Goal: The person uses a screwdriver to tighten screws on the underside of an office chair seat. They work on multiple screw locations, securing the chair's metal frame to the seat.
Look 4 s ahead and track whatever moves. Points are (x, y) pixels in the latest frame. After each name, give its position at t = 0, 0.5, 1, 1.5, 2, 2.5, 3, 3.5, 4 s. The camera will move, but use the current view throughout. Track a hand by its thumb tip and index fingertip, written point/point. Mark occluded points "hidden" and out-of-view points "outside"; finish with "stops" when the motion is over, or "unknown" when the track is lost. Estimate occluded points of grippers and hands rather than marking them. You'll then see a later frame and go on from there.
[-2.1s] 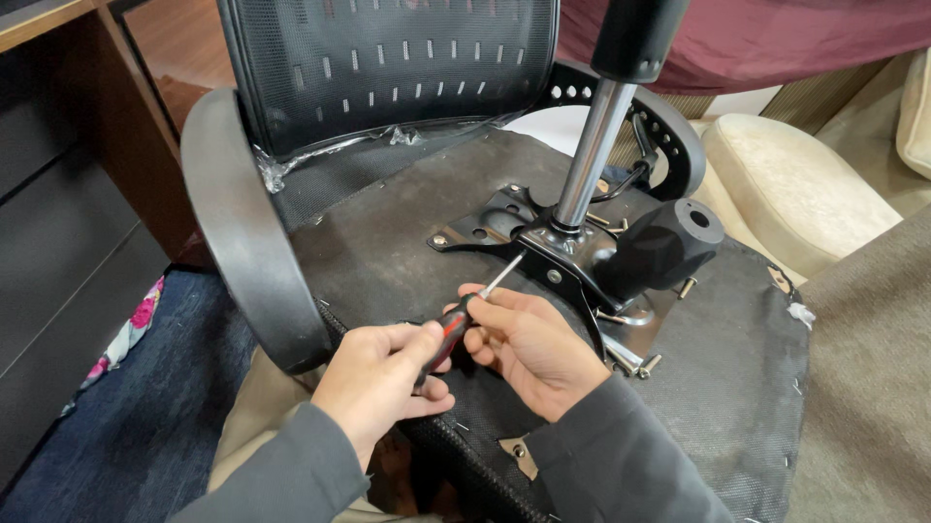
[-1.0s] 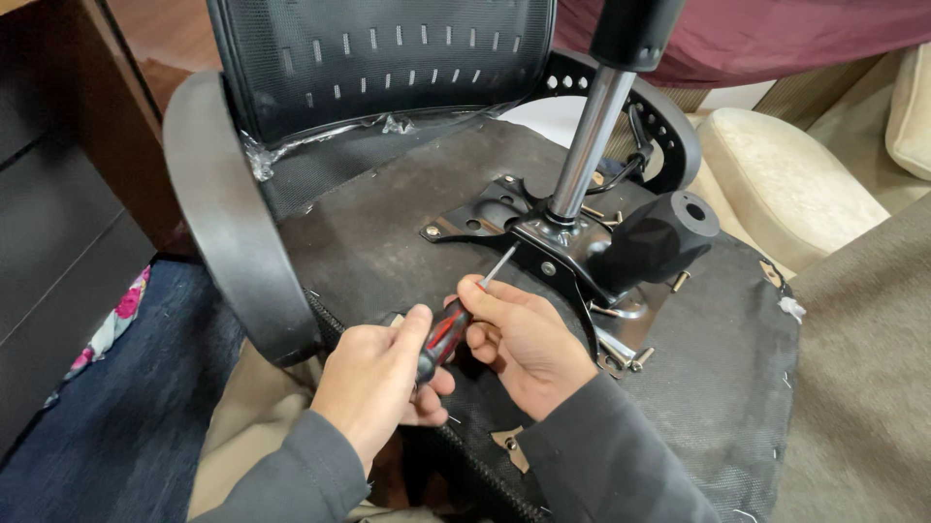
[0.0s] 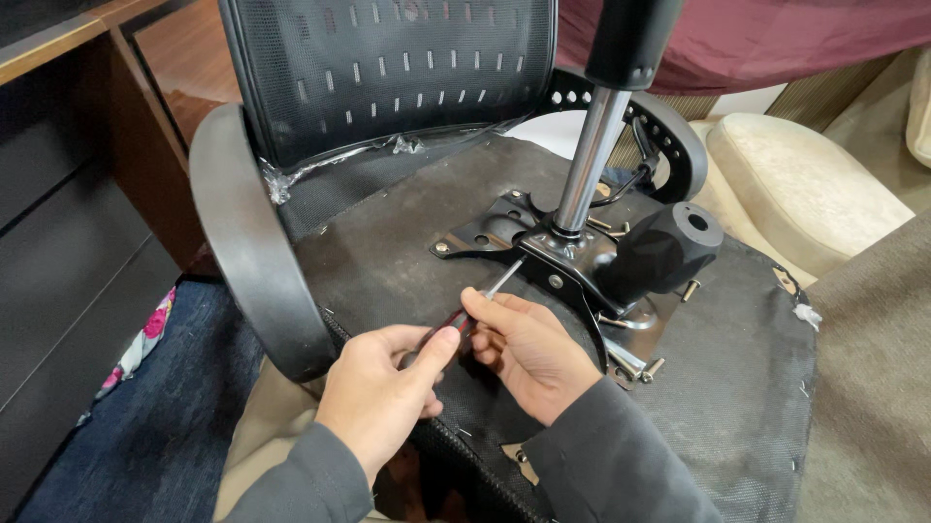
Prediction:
left hand: (449, 330)/(452, 348) (453, 326)/(447, 332) (434, 314)/(447, 341) (423, 311)/(446, 349) (456, 322)/(458, 369) (458, 323)/(468, 338) (434, 326)/(451, 340) (428, 318)/(445, 353) (441, 317)/(444, 360)
right hand: (468, 289)/(467, 304) (475, 296)/(473, 308) (487, 303)/(471, 306) (476, 301)/(468, 299) (475, 287)/(472, 303) (476, 286)/(475, 306) (481, 295)/(473, 313) (483, 313)/(474, 309) (474, 295)/(471, 314)

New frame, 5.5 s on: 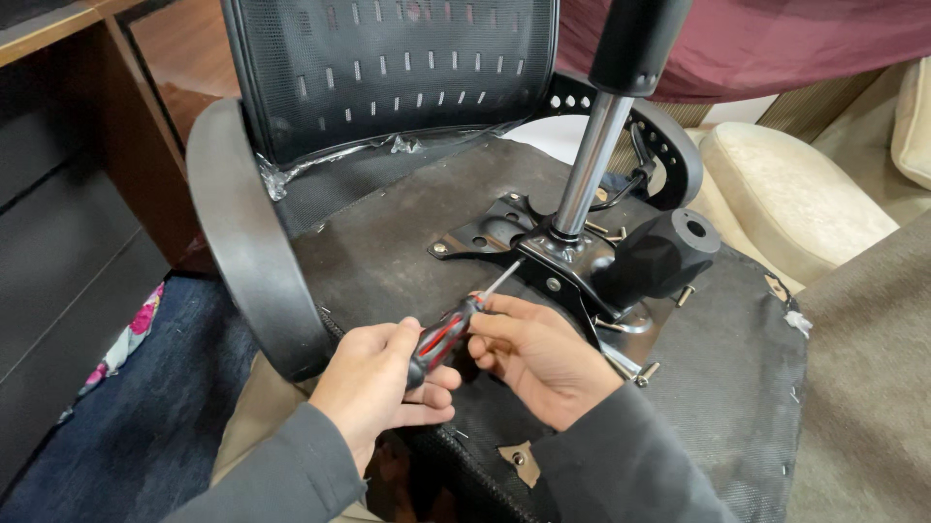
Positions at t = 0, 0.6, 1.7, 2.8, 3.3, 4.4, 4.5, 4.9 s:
left hand: (413, 314)/(443, 351) (474, 332)/(471, 345) (424, 318)/(450, 354) (427, 312)/(445, 340) (417, 313)/(445, 353) (438, 307)/(449, 340) (429, 314)/(426, 338) (436, 301)/(448, 350)
right hand: (478, 317)/(468, 310) (471, 294)/(471, 312) (475, 302)/(470, 310) (484, 299)/(469, 302) (475, 289)/(471, 308) (475, 308)/(462, 301) (471, 293)/(463, 303) (473, 285)/(464, 300)

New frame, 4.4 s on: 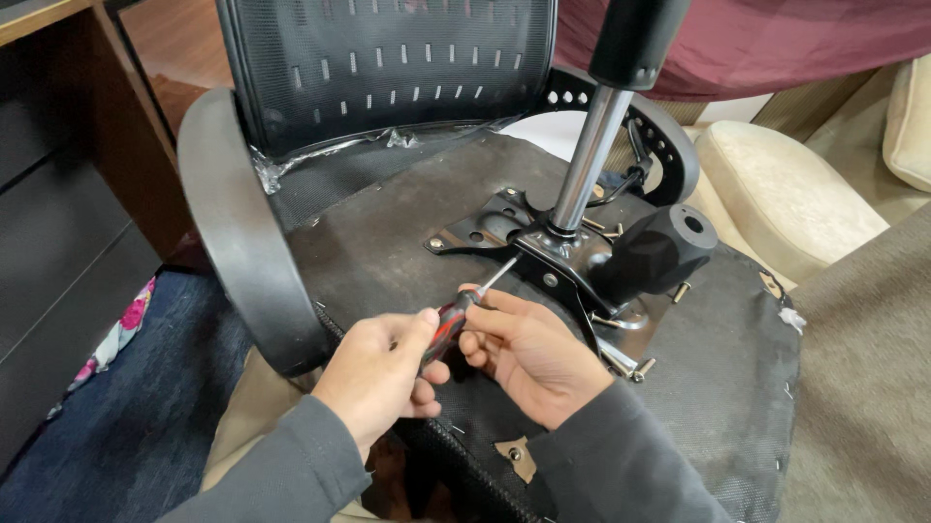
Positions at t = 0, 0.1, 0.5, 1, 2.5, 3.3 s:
left hand: (437, 305)/(448, 339) (428, 312)/(425, 337) (435, 299)/(447, 349) (465, 334)/(453, 336) (420, 313)/(436, 357) (430, 302)/(448, 350)
right hand: (474, 306)/(461, 300) (470, 291)/(462, 302) (473, 283)/(463, 299) (478, 280)/(474, 300) (471, 296)/(461, 294) (466, 287)/(466, 300)

